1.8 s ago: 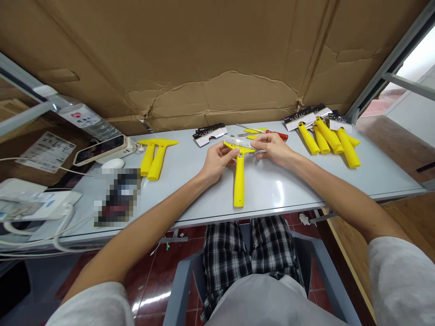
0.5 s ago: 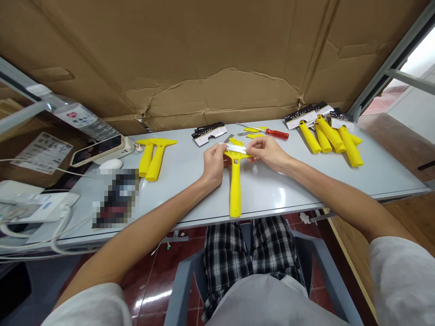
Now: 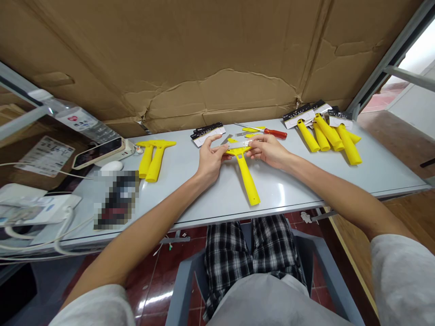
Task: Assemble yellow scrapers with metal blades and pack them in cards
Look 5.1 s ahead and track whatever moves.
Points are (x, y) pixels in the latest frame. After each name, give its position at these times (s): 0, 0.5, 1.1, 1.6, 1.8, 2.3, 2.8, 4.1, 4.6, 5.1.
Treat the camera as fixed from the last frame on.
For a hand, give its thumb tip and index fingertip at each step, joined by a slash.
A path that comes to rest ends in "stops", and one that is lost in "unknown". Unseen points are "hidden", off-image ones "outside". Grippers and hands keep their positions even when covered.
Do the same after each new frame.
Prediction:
left hand: (230, 145)/(222, 136) (230, 144)/(224, 139) (229, 146)/(217, 138) (231, 145)/(231, 145) (232, 147)/(232, 150) (233, 149)/(233, 153) (235, 149)/(237, 152) (227, 145)/(229, 146) (236, 147)/(235, 151) (229, 144)/(230, 146)
right hand: (247, 143)/(247, 143) (248, 141)/(247, 142) (247, 140)/(247, 149) (247, 143)/(251, 149) (247, 143)/(250, 149) (248, 143)/(250, 156) (246, 147)/(245, 157) (249, 144)/(246, 152) (246, 147)/(245, 155) (251, 142)/(249, 148)

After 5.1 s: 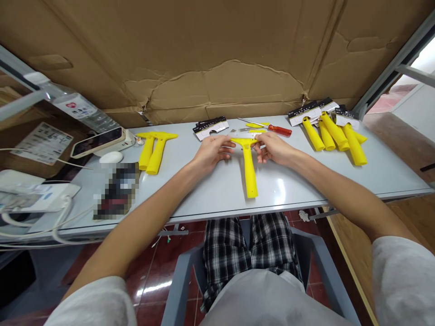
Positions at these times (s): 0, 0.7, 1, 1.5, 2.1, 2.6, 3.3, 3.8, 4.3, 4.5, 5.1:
yellow scraper handle: (249, 167) (259, 159) (258, 159) (257, 160) (256, 165) (257, 167) (257, 165) (259, 165) (257, 162) (257, 163) (252, 166)
metal scraper blade: (243, 136) (252, 130) (251, 130) (250, 131) hidden hidden hidden hidden (249, 130) stops
yellow blade clamp plate: (258, 131) (258, 131) (245, 142) (226, 121) (249, 137) stops
left hand: (233, 139)/(233, 141) (237, 143)/(239, 145) (235, 141)/(237, 145) (222, 125)/(225, 115) (247, 133)/(246, 132) (249, 136)/(244, 130) (247, 133)/(242, 134) (248, 136)/(239, 131) (244, 130)/(246, 134) stops
right hand: (255, 138)/(253, 144) (262, 132)/(259, 138) (262, 133)/(259, 140) (260, 133)/(258, 140) (257, 136)/(256, 144) (256, 138)/(255, 145) (256, 136)/(256, 143) (261, 118)/(255, 141) (256, 134)/(257, 140) (256, 133)/(257, 139) (254, 136)/(251, 139)

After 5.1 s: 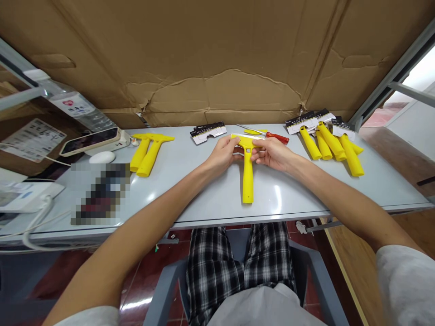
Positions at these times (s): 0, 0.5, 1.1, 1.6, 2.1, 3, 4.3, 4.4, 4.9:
yellow scraper handle: (248, 172) (249, 171) (250, 170) (250, 170) (247, 168) (246, 168) (247, 167) (250, 163) (253, 166)
left hand: (242, 138)/(246, 142) (238, 139)/(241, 143) (239, 134)/(238, 140) (240, 136)/(238, 140) (235, 140)/(237, 142) (242, 142)/(242, 141) (240, 136)/(241, 141) (229, 133)/(230, 135) (237, 154)/(241, 154)
right hand: (251, 142)/(249, 145) (252, 143)/(251, 146) (250, 140)/(252, 143) (251, 141)/(251, 143) (257, 139)/(256, 141) (255, 142)/(256, 143) (258, 140)/(256, 142) stops

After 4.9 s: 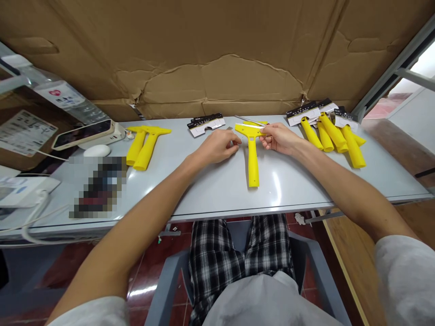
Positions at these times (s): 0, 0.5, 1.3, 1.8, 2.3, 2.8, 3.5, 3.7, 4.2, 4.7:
yellow scraper handle: (253, 158) (253, 159) (253, 159) (252, 161) (250, 165) (250, 166) (250, 164) (250, 164) (250, 164) (244, 166)
left hand: (236, 146)/(240, 146) (235, 147)/(237, 151) (236, 148)/(239, 151) (232, 138)/(232, 140) (235, 134)/(236, 136) (237, 137)/(239, 138) (240, 133)/(237, 135) (240, 136)/(237, 137) (239, 133)/(237, 134) (233, 136)/(227, 123)
right hand: (259, 131)/(259, 133) (259, 132)/(259, 133) (259, 132)/(259, 134) (258, 132)/(258, 134) (255, 136)/(255, 138) (255, 137)/(256, 139) (255, 135)/(255, 137) (255, 135)/(255, 137) (255, 135)/(257, 137) (253, 137)/(254, 140)

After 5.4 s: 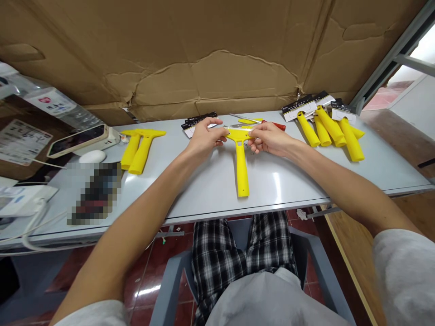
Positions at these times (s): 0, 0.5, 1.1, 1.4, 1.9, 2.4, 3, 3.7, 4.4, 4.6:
left hand: (229, 133)/(222, 123) (231, 134)/(223, 123) (225, 140)/(224, 126) (229, 140)/(230, 130) (228, 139)/(229, 137) (230, 139)/(230, 135) (231, 138)/(230, 134) (232, 138)/(229, 126) (230, 136)/(226, 125) (229, 137)/(225, 125)

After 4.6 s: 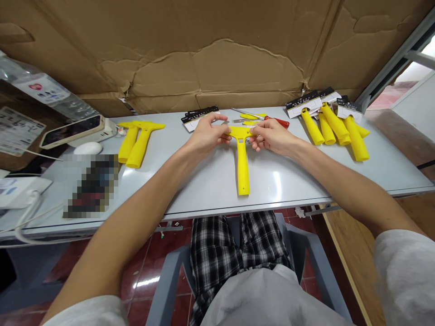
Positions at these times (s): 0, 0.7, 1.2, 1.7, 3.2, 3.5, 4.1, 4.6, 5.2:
yellow scraper handle: (242, 162) (245, 160) (232, 155) (236, 135) (212, 147) (212, 148) (213, 149) (218, 151) (225, 155)
metal scraper blade: (239, 125) (241, 123) (243, 118) (246, 118) (229, 106) (231, 108) (232, 110) (236, 111) (236, 111)
yellow blade clamp plate: (240, 132) (242, 129) (242, 124) (242, 123) (227, 114) (229, 116) (230, 118) (234, 118) (235, 119)
small metal screw: hidden hidden hidden hidden (251, 139) (251, 139) (250, 150) (255, 121) (249, 123)
left hand: (231, 133)/(226, 119) (232, 129)/(224, 115) (238, 127)/(226, 114) (239, 140)/(243, 121) (227, 134)/(224, 127) (227, 135)/(223, 131) (230, 137)/(225, 129) (234, 138)/(229, 130) (241, 136)/(235, 131)
right hand: (249, 131)/(250, 134) (249, 126)/(248, 130) (248, 126)/(248, 134) (245, 130)/(245, 138) (254, 135)/(252, 138) (257, 139)/(251, 139) (258, 152)/(252, 152) (253, 125)/(255, 126) (248, 118)/(250, 124)

